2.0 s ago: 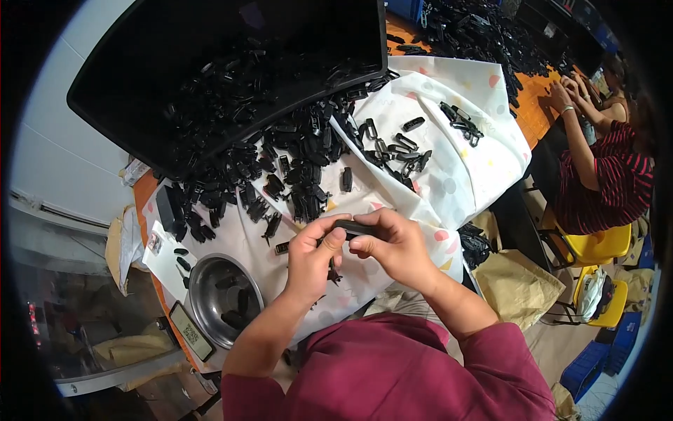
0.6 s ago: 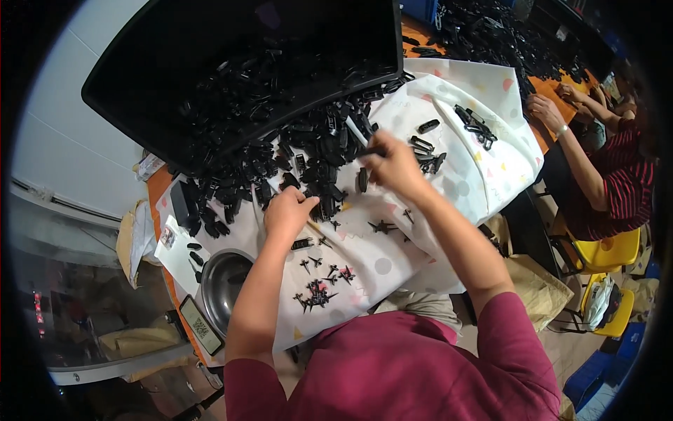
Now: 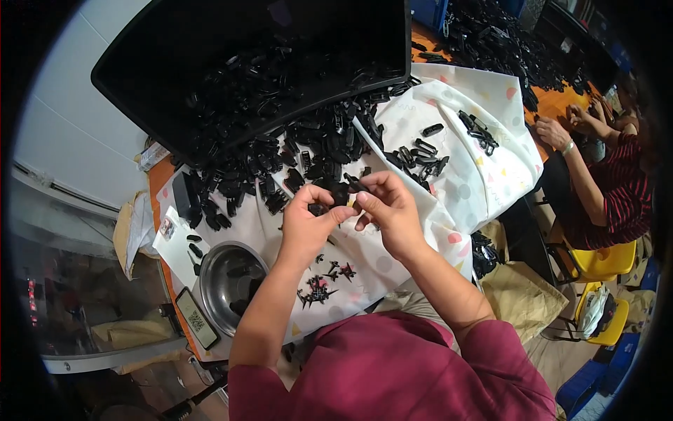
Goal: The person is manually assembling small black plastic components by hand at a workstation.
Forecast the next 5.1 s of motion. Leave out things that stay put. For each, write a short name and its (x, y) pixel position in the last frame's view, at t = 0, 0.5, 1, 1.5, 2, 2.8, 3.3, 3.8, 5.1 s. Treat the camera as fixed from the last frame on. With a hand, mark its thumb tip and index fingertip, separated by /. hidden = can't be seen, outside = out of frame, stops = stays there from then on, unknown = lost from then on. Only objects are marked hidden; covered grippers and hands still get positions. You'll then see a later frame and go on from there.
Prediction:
assembled black plastic clip: (317, 209) (320, 219) (322, 222) (337, 231) (333, 203) hidden hidden hidden hidden
black plastic clip body: (340, 195) (353, 207) (355, 211) (361, 211) (340, 195) hidden hidden hidden hidden
black plastic clip frame: (360, 188) (370, 213) (373, 210) (370, 216) hidden hidden hidden hidden hidden
black plastic clip body: hidden hidden hidden hidden hidden hidden (369, 183) (381, 193) (385, 216)
left hand: (346, 208)/(334, 198) (354, 219)/(347, 196) (357, 225)/(349, 203) (364, 220)/(361, 199) (336, 169)/(345, 176) (364, 187)/(359, 187) (373, 192)/(368, 174) (383, 198)/(377, 182) (380, 228)/(377, 203)
right hand: (361, 195)/(360, 185) (366, 222)/(364, 192) (383, 222)/(378, 198) (378, 229)/(374, 209) (416, 182)/(422, 163) (400, 163)/(402, 160) (412, 161)/(418, 158) (414, 159)/(411, 145) (409, 205)/(407, 214)

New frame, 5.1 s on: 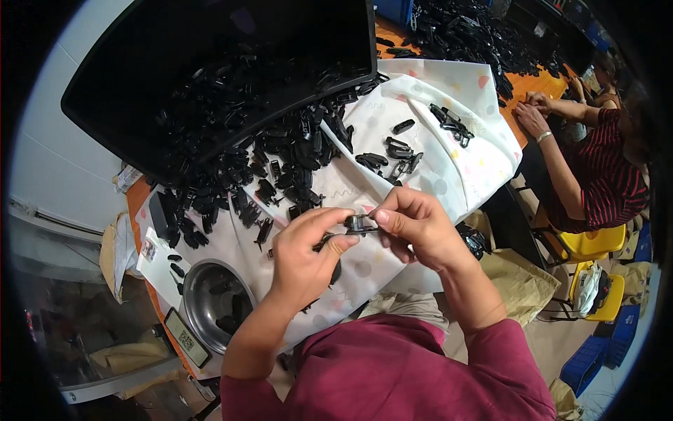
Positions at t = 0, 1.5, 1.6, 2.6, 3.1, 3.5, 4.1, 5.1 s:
black plastic clip body: hidden hidden hidden hidden (314, 215) (308, 228) (305, 242) (298, 221)
black plastic clip frame: hidden hidden hidden hidden (370, 146) (327, 219) (321, 240) hidden
left hand: (350, 237)/(345, 211) (306, 227)/(302, 208) (308, 230)/(303, 209) (296, 229)/(301, 214) (309, 225)/(300, 223) (312, 235)/(304, 218) (319, 257)/(302, 228) (284, 208)/(291, 204)
right hand: (377, 211)/(377, 220) (337, 231)/(330, 212) (335, 232)/(328, 213) (338, 219)/(341, 215) (369, 157)/(374, 141) (333, 214)/(328, 207) (331, 234)/(329, 234) (367, 176)/(373, 172)

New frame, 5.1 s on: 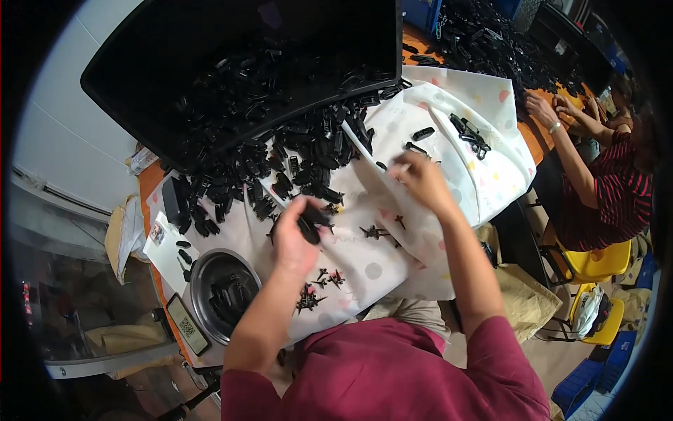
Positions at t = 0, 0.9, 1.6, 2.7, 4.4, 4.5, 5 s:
black plastic clip body: hidden (342, 213) (351, 229) hidden hidden hidden hidden
left hand: (303, 202)/(311, 200) (353, 225)/(336, 213) (352, 244)/(337, 221) (244, 275)/(240, 266) (334, 252)/(331, 225) (332, 249)/(333, 226) (329, 237)/(334, 219)
right hand: (387, 179)/(393, 176) (373, 212)/(369, 204) (377, 218)/(369, 219) (433, 139)/(426, 124) (360, 228)/(357, 234) (360, 232)/(362, 237) (348, 247)/(355, 241)

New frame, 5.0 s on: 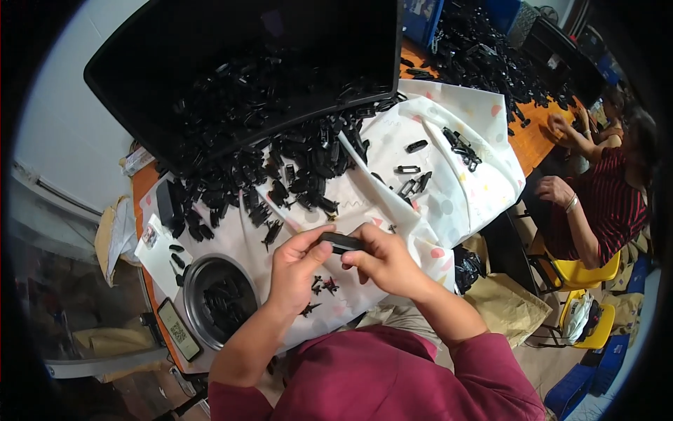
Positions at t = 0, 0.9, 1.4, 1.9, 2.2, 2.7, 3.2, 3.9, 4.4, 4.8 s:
black plastic clip body: hidden (292, 219) (322, 232) (322, 236) (327, 239) (328, 247) (344, 241) hidden hidden hidden
black plastic clip frame: (408, 169) (356, 186) (336, 232) (350, 234) (344, 239) (342, 245) (353, 247) hidden hidden hidden
black plastic clip body: hidden hidden hidden hidden hidden hidden hidden hidden (261, 212) (325, 214)
black plastic clip frame: hidden hidden hidden hidden hidden hidden hidden (406, 168) (349, 208) (348, 220)
left hand: (326, 243)/(331, 226) (293, 232)/(289, 223) (324, 246)/(319, 222) (333, 253)/(323, 225) (332, 257)/(323, 226) (332, 258)/(326, 234) (333, 242)/(339, 226) (262, 220)/(257, 216) (272, 217)/(268, 217) (309, 224)/(322, 202)
right hand: (345, 253)/(350, 248) (367, 186)/(363, 174) (353, 238)/(343, 219) (365, 249)/(355, 225) (367, 248)/(349, 230) (372, 251)/(351, 239) (355, 255)/(356, 234) (405, 176)/(404, 164) (347, 221)/(345, 201) (350, 233)/(346, 211)

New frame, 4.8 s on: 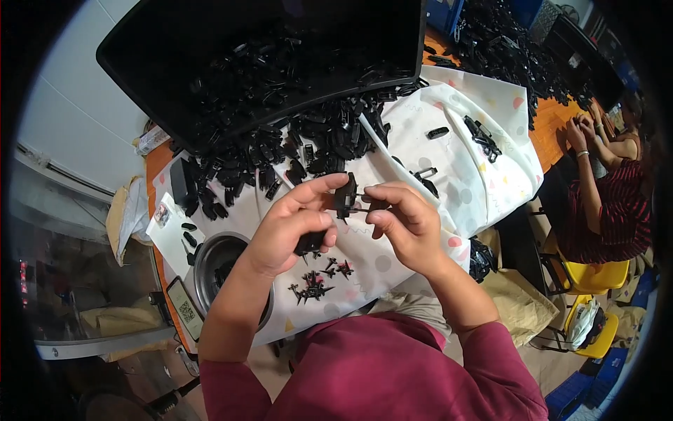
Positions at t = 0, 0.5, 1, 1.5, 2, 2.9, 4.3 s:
black plastic clip body: (345, 196) (347, 210) (355, 207) (256, 194) hidden hidden hidden
black plastic clip body: hidden hidden hidden hidden (324, 180) (359, 213) hidden
black plastic clip frame: (425, 173) (425, 173) (425, 173) (428, 175) (397, 173) (379, 215) hidden
black plastic clip frame: hidden hidden hidden hidden hidden (439, 182) (430, 165)
left hand: (328, 205)/(341, 184) (351, 231)/(344, 201) (355, 209)/(357, 191) (257, 172)/(261, 171) (320, 190)/(318, 176) (362, 228)/(363, 201) (275, 199)/(277, 191)
right hand: (369, 216)/(366, 193) (382, 218)/(372, 201) (373, 221)/(375, 196) (439, 177)/(427, 169) (397, 179)/(392, 155) (394, 225)/(388, 205) (429, 179)/(437, 165)

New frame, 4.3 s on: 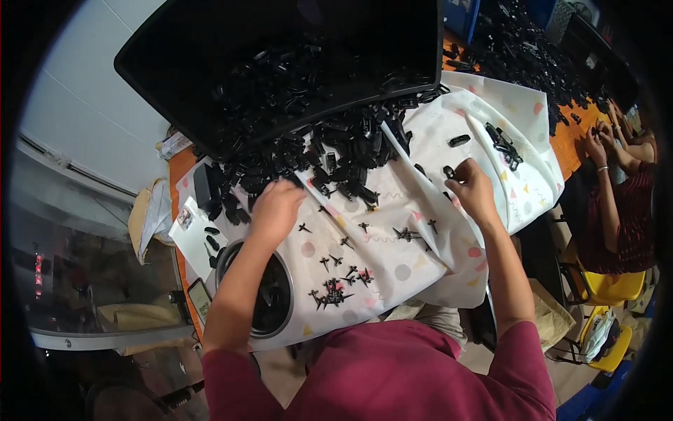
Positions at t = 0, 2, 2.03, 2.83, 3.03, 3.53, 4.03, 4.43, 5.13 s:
black plastic clip frame: (450, 173) (314, 207) (310, 201) (344, 212) (342, 221) hidden hidden hidden hidden
black plastic clip body: hidden hidden hidden (372, 204) (370, 215) (376, 210) (382, 225) hidden hidden
black plastic clip frame: hidden (422, 172) (423, 171) (390, 206) (390, 216) (387, 216) (392, 231) hidden hidden
black plastic clip frame: hidden hidden hidden (440, 181) (440, 181) (440, 181) (440, 181) (429, 188) (407, 202)
left hand: (296, 207)/(298, 198) (310, 185)/(318, 185) (305, 177)/(313, 181) (376, 216)/(364, 197) (375, 228)/(369, 207) (385, 224)/(376, 194) (366, 222)/(377, 212) (319, 185)/(318, 178) (369, 223)/(369, 204)
right hand: (448, 187)/(457, 173) (418, 170)/(426, 175) (422, 166)/(432, 171) (404, 196)/(398, 199) (404, 208)/(402, 213) (390, 226)/(394, 209) (389, 241)/(393, 225) (429, 187)/(429, 182) (406, 209)/(399, 181)

